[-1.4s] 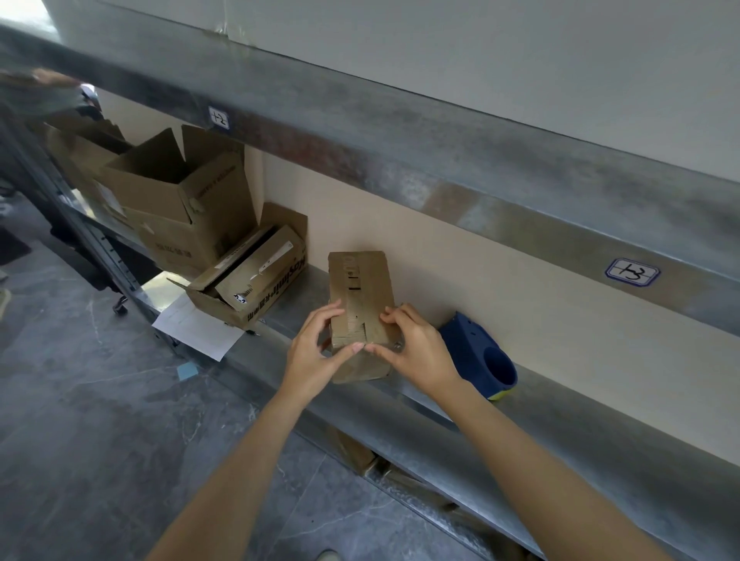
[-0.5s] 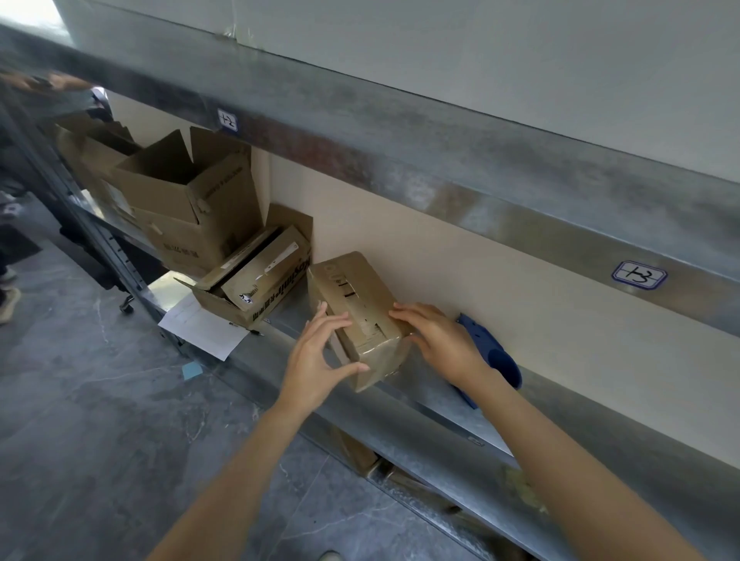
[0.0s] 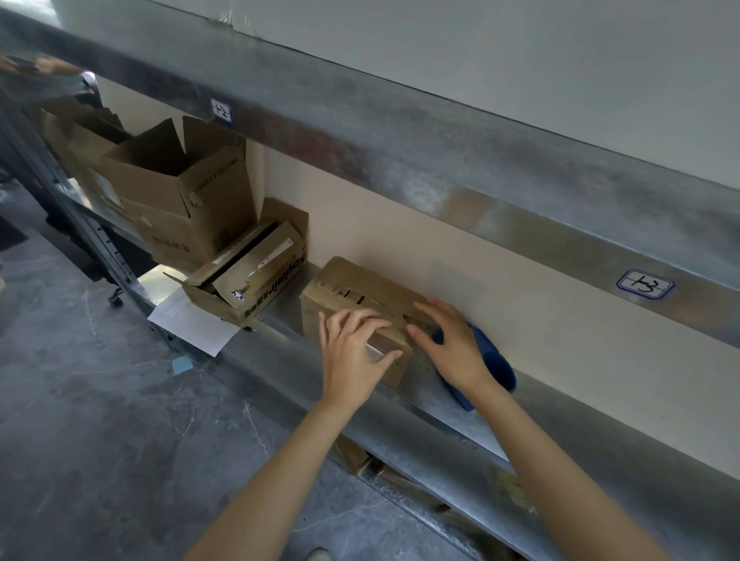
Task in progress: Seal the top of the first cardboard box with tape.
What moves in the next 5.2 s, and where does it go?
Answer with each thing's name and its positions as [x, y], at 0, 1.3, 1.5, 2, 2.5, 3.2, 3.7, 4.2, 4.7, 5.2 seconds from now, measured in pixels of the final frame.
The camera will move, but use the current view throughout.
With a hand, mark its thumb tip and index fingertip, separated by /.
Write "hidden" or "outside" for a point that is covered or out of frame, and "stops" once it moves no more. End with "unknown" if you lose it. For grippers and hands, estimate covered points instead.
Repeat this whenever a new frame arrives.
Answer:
small taped cardboard box with white side label: [361, 312] [364, 330] [364, 328] [370, 334] [393, 349] [398, 355] [397, 354] [396, 350] [404, 345] [437, 325]
left hand: [403, 352]/[391, 325] [320, 339]/[315, 289] [337, 320]/[322, 285] [341, 310]/[329, 278] [343, 298]/[342, 268] [347, 301]/[352, 275] [348, 300]/[346, 267] [340, 307]/[337, 263] [328, 323]/[326, 268] [351, 303]/[349, 239]
right hand: [410, 325]/[415, 301] [417, 359]/[419, 303] [405, 330]/[418, 295] [392, 319]/[414, 300] [384, 314]/[409, 295] [386, 314]/[405, 293] [386, 314]/[406, 293] [387, 313]/[417, 297] [368, 325]/[419, 304] [386, 332]/[438, 298]

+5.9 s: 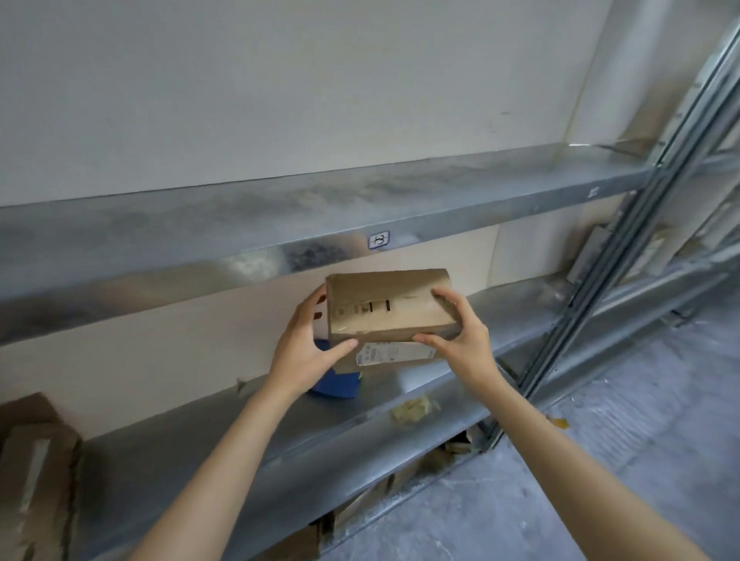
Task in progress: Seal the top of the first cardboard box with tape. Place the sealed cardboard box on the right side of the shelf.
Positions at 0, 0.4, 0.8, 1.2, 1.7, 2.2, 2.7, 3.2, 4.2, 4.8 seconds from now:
small taped cardboard box with white side label: [390, 318] [460, 305] [498, 296] [496, 292] [485, 301] [488, 296] [494, 290] stops
small cardboard box with black lettering and barcode strips: [37, 486] [37, 486] [37, 486] [37, 486] [37, 486] [37, 486] [37, 486] [37, 486] [13, 528] [27, 517]
left hand: [357, 340]/[326, 285] [425, 318]/[402, 276] [484, 300]/[457, 272] [488, 302]/[462, 275] [486, 300]/[460, 272] [486, 298]/[458, 276] [433, 319]/[398, 296] [278, 419]/[219, 397] outside outside
right hand: [414, 340]/[432, 296] [507, 312]/[518, 275] [562, 288]/[564, 258] [556, 279]/[561, 254] [547, 284]/[548, 260] [550, 258]/[544, 245] [473, 279]/[462, 256] [343, 340]/[329, 304] [52, 470]/outside [36, 497]/[4, 485]

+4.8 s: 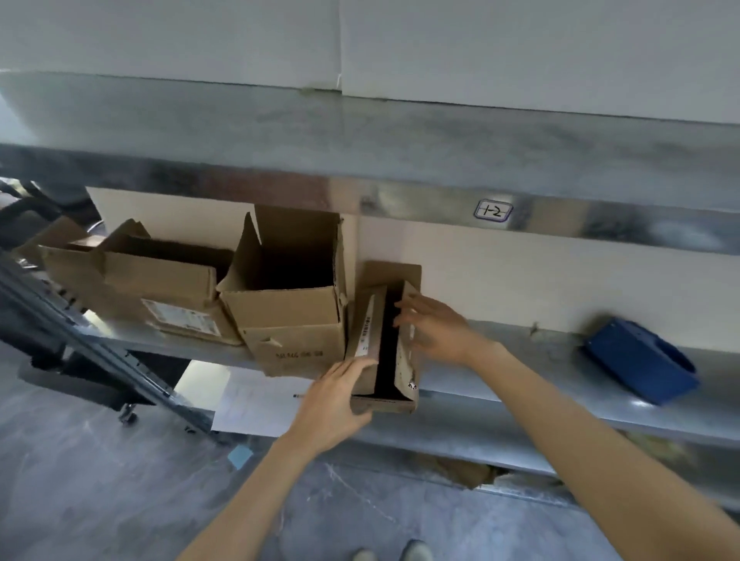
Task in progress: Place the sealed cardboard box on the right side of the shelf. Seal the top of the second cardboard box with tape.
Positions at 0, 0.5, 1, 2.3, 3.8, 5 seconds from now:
small cardboard box with black lettering and barcode strips: [385, 345] [424, 349] [490, 357] [524, 356] [526, 355] [519, 364]
left hand: [374, 408]/[378, 362] [385, 394]/[394, 365] [441, 366]/[447, 334] [474, 359]/[474, 325] [482, 382]/[488, 334] [493, 368]/[488, 339]
right hand: [412, 339]/[395, 319] [462, 357]/[464, 343] [522, 370]/[530, 357] [588, 336]/[585, 335] [587, 340]/[577, 312] [564, 363]/[558, 331]

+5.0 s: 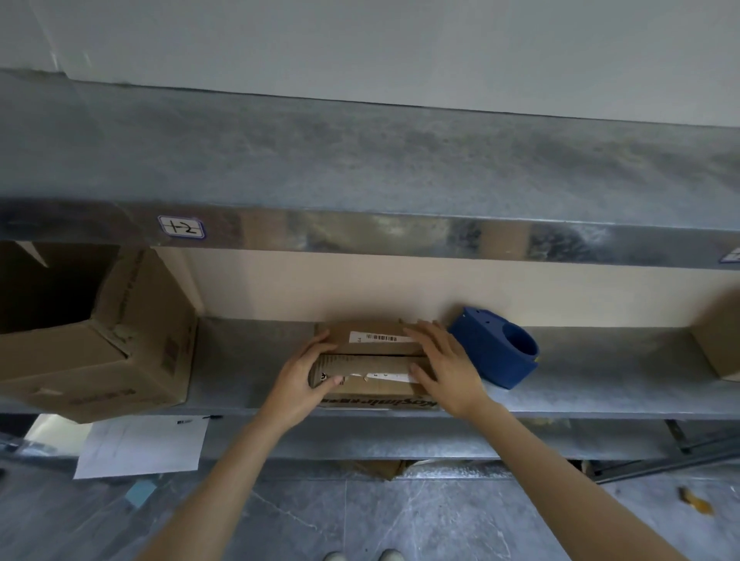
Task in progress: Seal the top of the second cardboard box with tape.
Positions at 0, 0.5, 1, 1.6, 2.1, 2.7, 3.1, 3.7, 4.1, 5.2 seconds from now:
small cardboard box with black lettering and barcode strips: [376, 367] [371, 365] [368, 362] [369, 360] [345, 356] [330, 368] stops
blue tape dispenser: [495, 347] [495, 347] [495, 347] [485, 345] [469, 343] [354, 343] [354, 342] [332, 338] [321, 346] [350, 353]
left hand: [341, 377]/[338, 346] [344, 371]/[335, 337] [334, 371]/[327, 339] [348, 379]/[326, 335] [318, 372]/[300, 331] [295, 380]/[284, 338] [296, 380]/[284, 338] [273, 354]/[270, 323] [264, 335]/[276, 311] [241, 332]/[238, 329]
right hand: [411, 362]/[406, 329] [390, 359]/[388, 333] [432, 339]/[429, 322] [481, 351]/[487, 318] [463, 349]/[468, 308] [345, 353]/[342, 302] [341, 345]/[336, 301] [323, 339]/[306, 308] [310, 360]/[290, 317] [343, 366]/[318, 325]

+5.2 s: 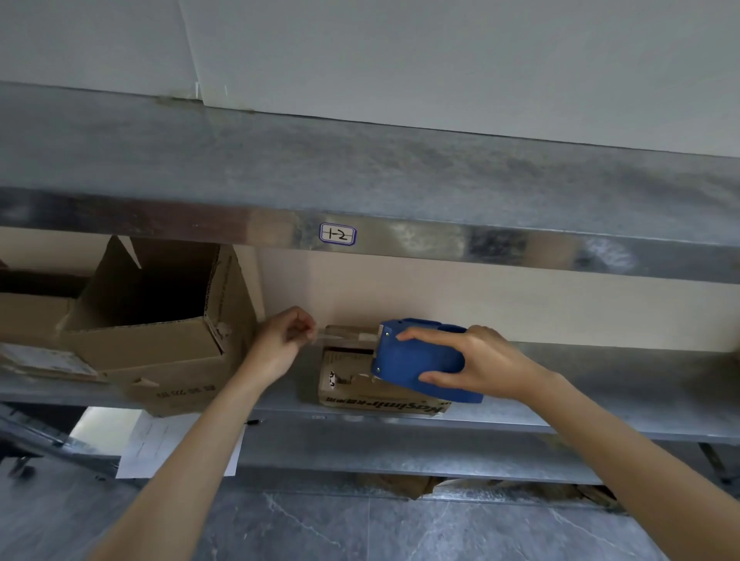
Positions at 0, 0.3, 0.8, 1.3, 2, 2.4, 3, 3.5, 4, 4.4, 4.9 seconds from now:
small cardboard box with black lettering and barcode strips: [370, 376] [370, 376] [370, 376] [370, 376] [370, 376] [370, 376] [383, 373] stops
blue tape dispenser: [424, 360] [456, 362] [485, 364] [486, 361] [479, 358] [478, 357] [479, 359] [479, 359] [480, 357] [482, 358] [493, 355]
left hand: [314, 337]/[315, 333] [303, 339]/[306, 338] [329, 366]/[308, 342] [327, 370]/[310, 350] [323, 363]/[308, 350] [306, 354]/[309, 352] [318, 356]/[316, 344] [385, 369]/[369, 321] [388, 401]/[379, 327] stops
right hand: [422, 371]/[400, 331] [454, 371]/[432, 330] [473, 376]/[455, 329] [469, 369]/[455, 327] [462, 359]/[447, 329] [460, 359]/[445, 327] [461, 360]/[446, 328] [461, 359]/[446, 328] [464, 365]/[448, 327] [468, 363]/[451, 327] [481, 362]/[460, 326]

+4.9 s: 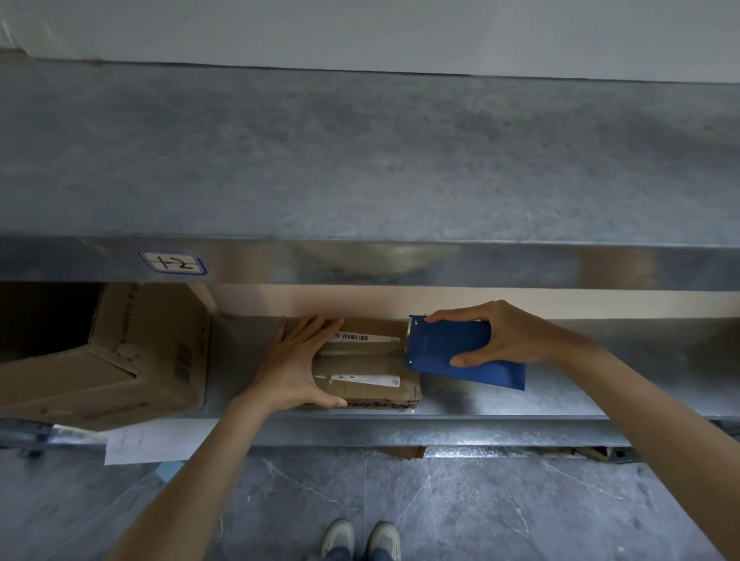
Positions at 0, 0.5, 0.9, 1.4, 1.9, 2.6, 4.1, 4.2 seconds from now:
small cardboard box with black lettering and barcode strips: [353, 364] [356, 363] [356, 364] [356, 364] [341, 368] [334, 371] [322, 370] [322, 369]
blue tape dispenser: [464, 352] [492, 355] [492, 358] [464, 358] [454, 344] [443, 346] stops
left hand: [346, 403]/[341, 317] [346, 402]/[343, 318] [345, 404]/[343, 317] [347, 403]/[343, 318] [337, 410]/[329, 324] [319, 405]/[313, 333] [322, 399]/[306, 332] [322, 400]/[301, 329]
right hand: [449, 361]/[427, 318] [480, 366]/[455, 323] [475, 368]/[454, 327] [436, 370]/[415, 330] [438, 345]/[449, 303] [450, 339]/[468, 304] [341, 374]/[339, 330] [340, 372]/[345, 326]

